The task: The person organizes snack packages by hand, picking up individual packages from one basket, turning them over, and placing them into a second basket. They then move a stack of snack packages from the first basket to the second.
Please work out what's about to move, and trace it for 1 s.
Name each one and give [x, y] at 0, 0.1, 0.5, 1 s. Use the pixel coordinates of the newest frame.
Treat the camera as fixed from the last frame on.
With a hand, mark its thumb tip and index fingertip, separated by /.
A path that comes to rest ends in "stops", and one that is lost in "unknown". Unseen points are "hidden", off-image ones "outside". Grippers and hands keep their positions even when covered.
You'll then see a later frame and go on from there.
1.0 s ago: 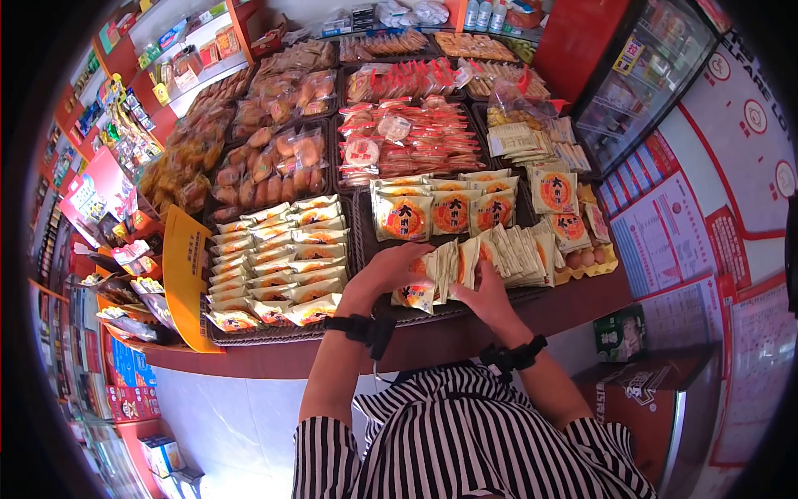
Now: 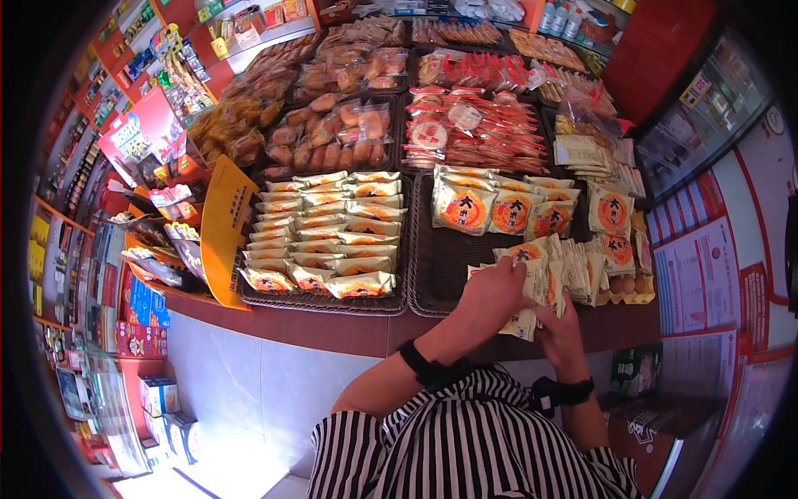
stack of yellow rice cracker packets: [526, 284] [530, 286] [527, 297] [518, 300]
left hand: [526, 303]/[518, 270] [525, 305]/[521, 273] [502, 313]/[519, 274] [505, 315]/[512, 266]

